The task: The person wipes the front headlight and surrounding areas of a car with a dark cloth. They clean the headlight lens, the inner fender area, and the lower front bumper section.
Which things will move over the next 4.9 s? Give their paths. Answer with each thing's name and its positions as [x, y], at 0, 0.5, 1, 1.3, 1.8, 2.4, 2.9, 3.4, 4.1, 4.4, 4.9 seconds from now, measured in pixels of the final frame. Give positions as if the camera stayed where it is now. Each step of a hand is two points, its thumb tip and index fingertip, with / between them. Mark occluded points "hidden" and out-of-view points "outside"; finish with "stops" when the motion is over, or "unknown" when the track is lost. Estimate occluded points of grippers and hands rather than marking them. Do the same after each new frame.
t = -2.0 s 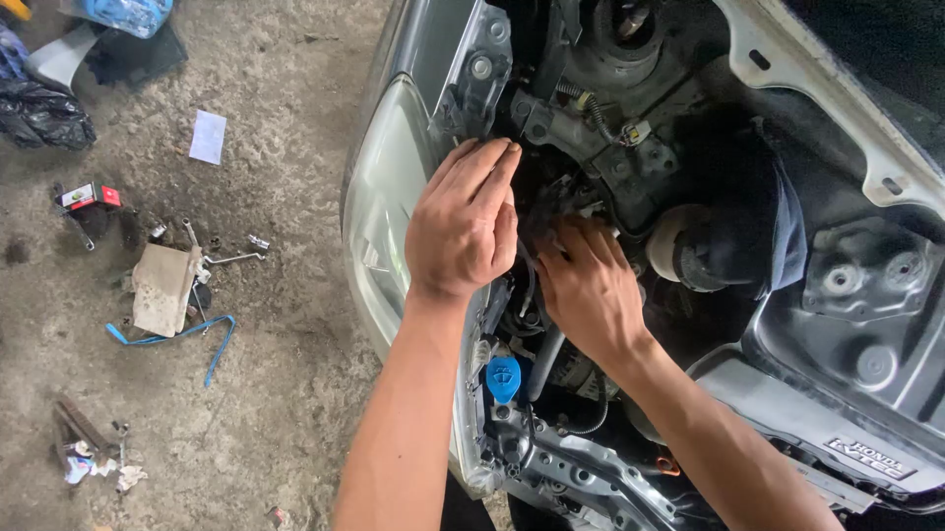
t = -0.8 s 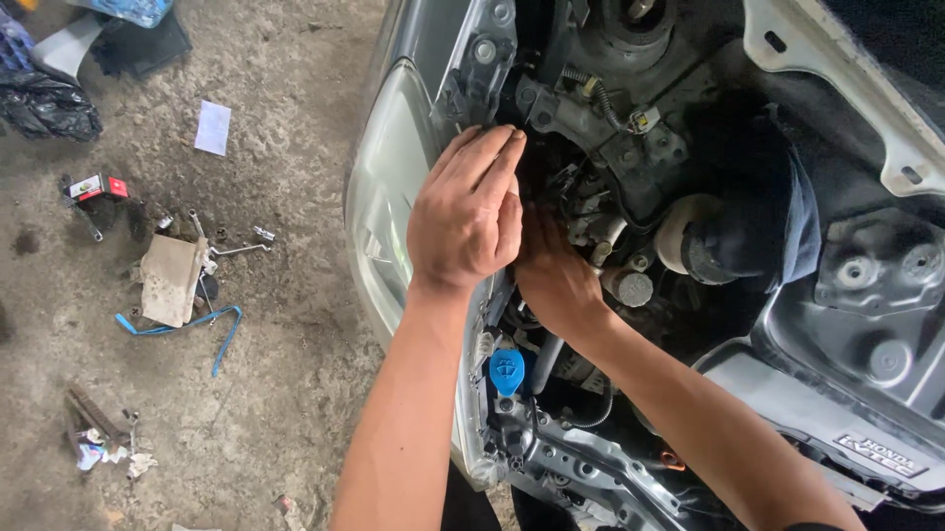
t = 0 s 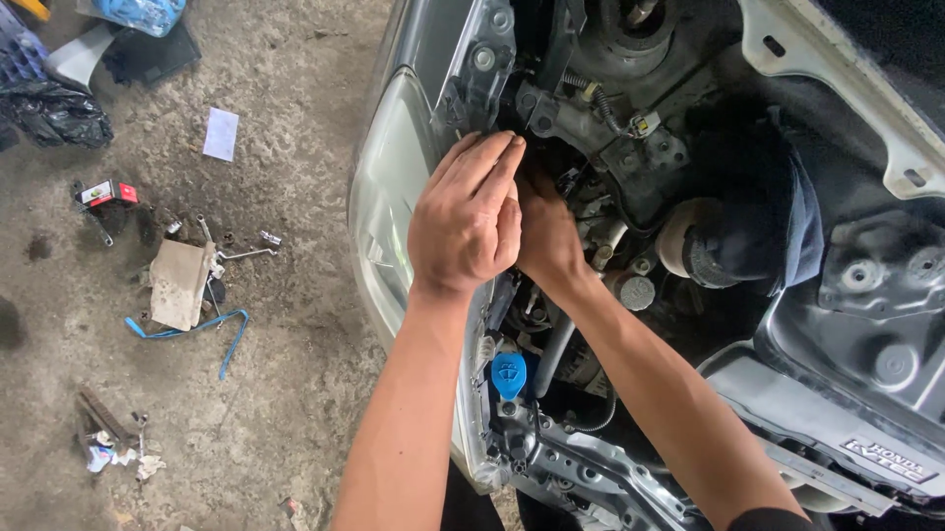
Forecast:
left hand: [504, 188]/[523, 141] [501, 191]/[524, 143] [500, 187]/[523, 139] [502, 186]/[525, 142] [487, 173]/[508, 131] stops
right hand: [508, 211]/[510, 202] [495, 208]/[488, 206] [514, 217]/[495, 210] [512, 215]/[491, 197] [515, 240]/[513, 181] [520, 240]/[510, 183] [513, 247]/[517, 182] [515, 240]/[509, 182] [502, 231]/[490, 182] [512, 238]/[505, 187] [509, 225]/[498, 196]

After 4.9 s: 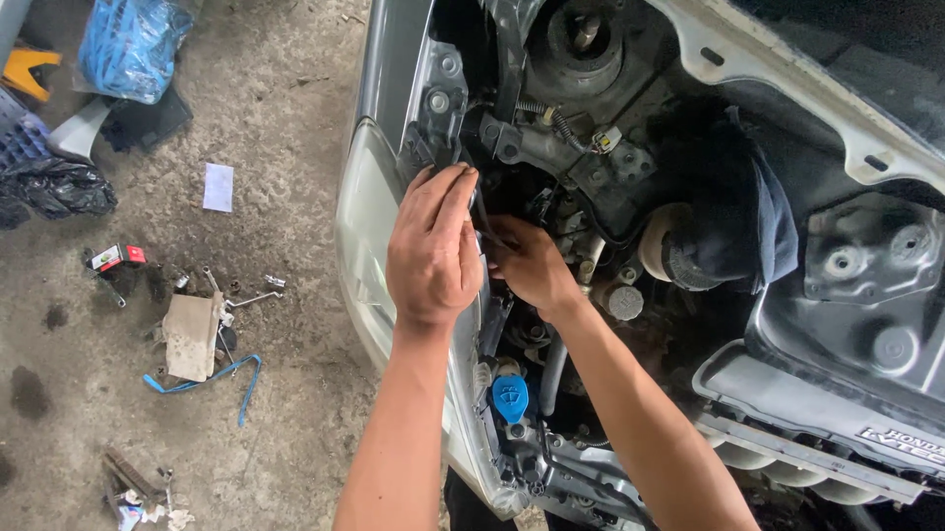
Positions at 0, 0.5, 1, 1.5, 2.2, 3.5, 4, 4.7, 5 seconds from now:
dark navy cloth: [740, 211] [740, 211] [740, 211] [740, 211] [740, 211] [740, 211] [740, 211] [663, 163] [476, 188]
left hand: [456, 213]/[475, 173] [456, 212]/[475, 172] [456, 212]/[473, 171] [457, 208]/[475, 171] [462, 207]/[475, 171] [463, 205]/[476, 171] [467, 206]/[478, 174] [459, 204]/[473, 164] [452, 206]/[443, 144]
right hand: [490, 250]/[477, 222] [490, 261]/[472, 215] [494, 268]/[478, 218] [507, 273]/[487, 221] [489, 260]/[467, 224] [496, 272]/[475, 222] [536, 284]/[515, 229] [689, 187]/[709, 151] [480, 216]/[478, 172]

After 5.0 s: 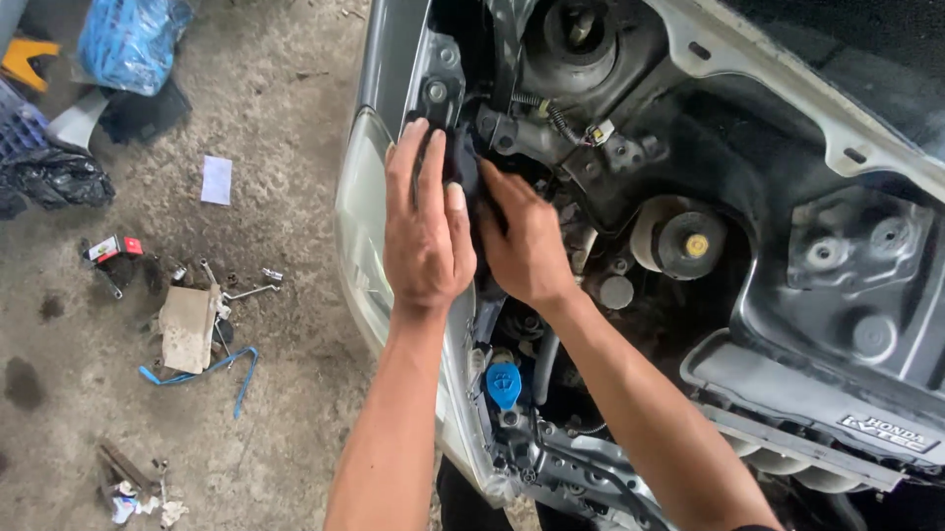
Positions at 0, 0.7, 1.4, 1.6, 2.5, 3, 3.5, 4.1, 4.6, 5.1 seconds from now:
dark navy cloth: [472, 177] [512, 214] [477, 138] [458, 111] [457, 132] [498, 123] [476, 129] [481, 98] [443, 102] [556, 54]
left hand: [449, 191]/[441, 132] [484, 212]/[429, 131] [482, 211]/[413, 131] [480, 216]/[416, 134] [481, 210]/[418, 132] [482, 216]/[422, 135] [467, 224]/[409, 138] [457, 209]/[411, 136] [464, 213]/[412, 130] [477, 209]/[419, 133]
right hand: [476, 204]/[475, 161] [525, 227]/[509, 184] [489, 184]/[445, 141] [467, 155]/[438, 123] [455, 175]/[441, 159] [517, 168]/[471, 136] [471, 171]/[449, 134] [490, 138]/[465, 83] [474, 140]/[450, 79] [566, 47]/outside

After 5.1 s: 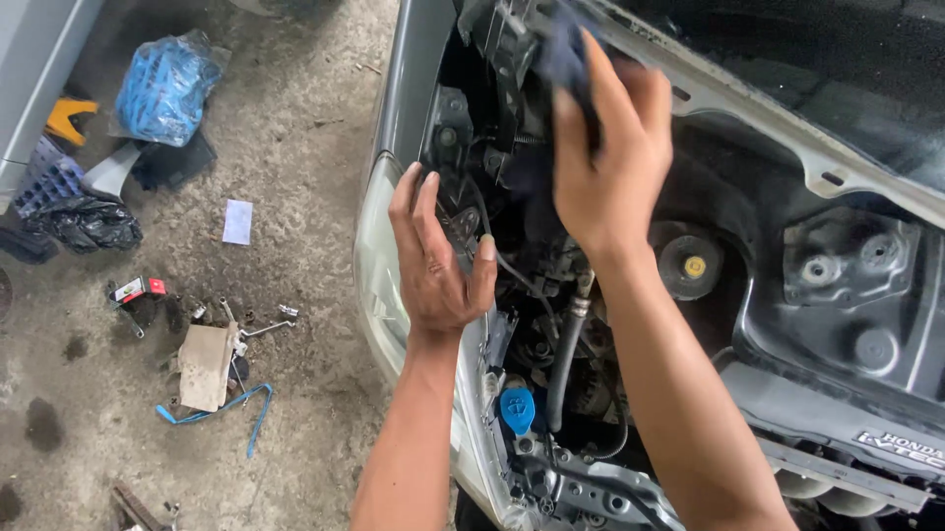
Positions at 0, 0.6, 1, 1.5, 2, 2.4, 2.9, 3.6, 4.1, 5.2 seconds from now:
dark navy cloth: [554, 103] [508, 191] [506, 323] [512, 348] [511, 354] [508, 326] [510, 286] [510, 286] [507, 327] [516, 304]
left hand: [489, 238]/[436, 174] [487, 237]/[456, 175] [490, 240]/[455, 179] [495, 240]/[462, 180] [495, 239]/[468, 189] [495, 243]/[473, 196] [496, 238]/[470, 192] [495, 240]/[473, 199] [497, 238]/[476, 204] [495, 239]/[474, 208]
right hand: [562, 96]/[590, 34] [510, 206]/[528, 159] [513, 313]/[500, 285] [525, 322]/[511, 293] [519, 299]/[506, 277] [520, 308]/[502, 293] [530, 269]/[521, 232] [520, 280]/[493, 246] [508, 323]/[516, 322] [519, 312]/[507, 293]

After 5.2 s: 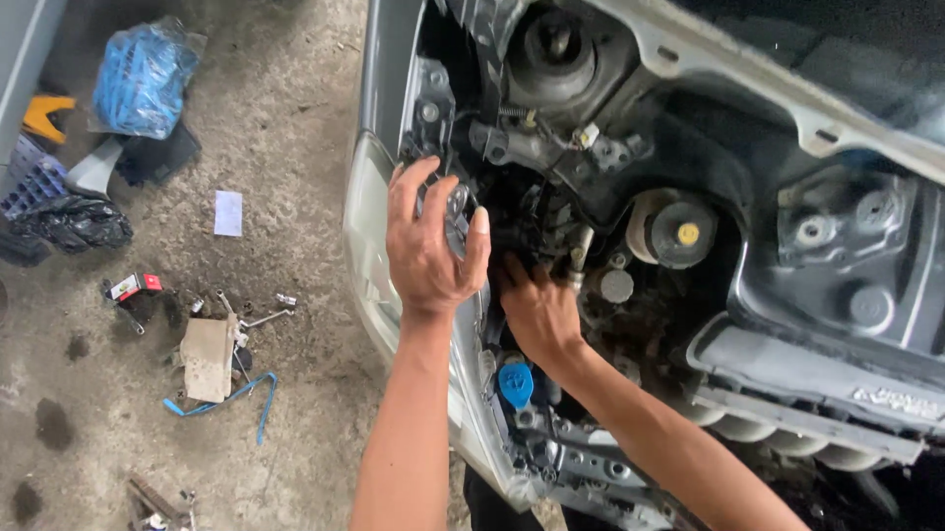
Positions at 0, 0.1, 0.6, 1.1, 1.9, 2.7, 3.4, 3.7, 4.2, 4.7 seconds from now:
dark navy cloth: [509, 280] [507, 279] [507, 280] [507, 296] [511, 327] [509, 327] [515, 337] [510, 342] [482, 289] [465, 238]
left hand: [482, 216]/[460, 184] [479, 213]/[459, 181] [481, 211]/[457, 181] [483, 213]/[457, 181] [485, 210]/[459, 180] [487, 209]/[461, 179] [490, 211]/[461, 181] [490, 212]/[465, 181] [452, 204]/[443, 166] [404, 217]/[392, 164]
right hand: [512, 289]/[500, 270] [521, 299]/[510, 285] [521, 287]/[510, 257] [532, 310]/[519, 294] [530, 300]/[520, 264] [527, 312]/[501, 270] [515, 306]/[499, 272] [515, 306]/[497, 275] [502, 299]/[465, 263] [488, 253]/[480, 205]

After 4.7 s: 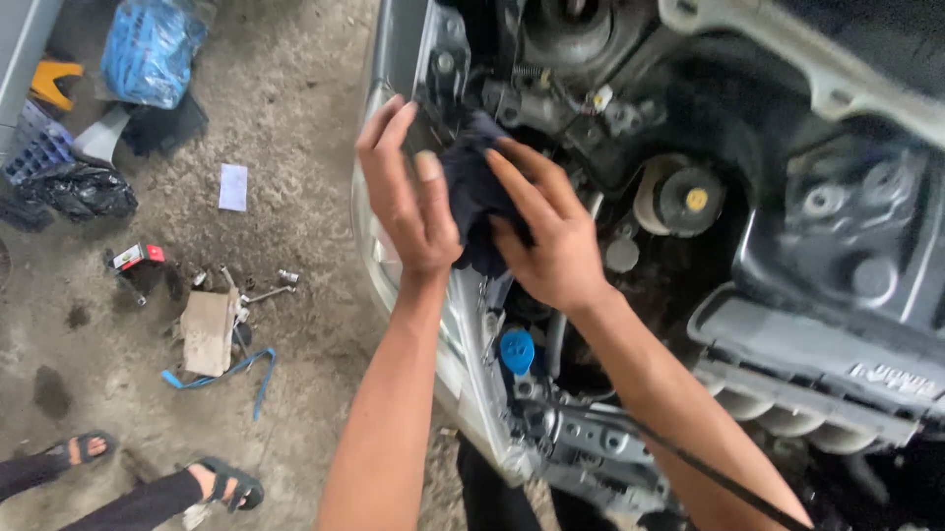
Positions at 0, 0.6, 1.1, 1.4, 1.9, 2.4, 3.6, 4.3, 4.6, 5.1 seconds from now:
dark navy cloth: [477, 192] [438, 152] [452, 229] [437, 131] [452, 265] [455, 264] [434, 160] [452, 251] [518, 304] [529, 495]
left hand: [419, 160]/[409, 109] [387, 241]/[363, 208] [395, 238]/[355, 198] [391, 236]/[355, 191] [388, 235]/[357, 195] [382, 237]/[353, 195] [389, 232]/[360, 192] [386, 240]/[361, 201] [385, 238]/[354, 202] [462, 370]/[433, 335]
right hand: [499, 209]/[494, 157] [474, 176]/[431, 118] [475, 239]/[446, 211] [454, 173]/[409, 125] [492, 260]/[476, 263] [487, 280]/[455, 267] [458, 166]/[423, 123] [483, 253]/[443, 227] [558, 310]/[530, 294] [546, 476]/[540, 437]

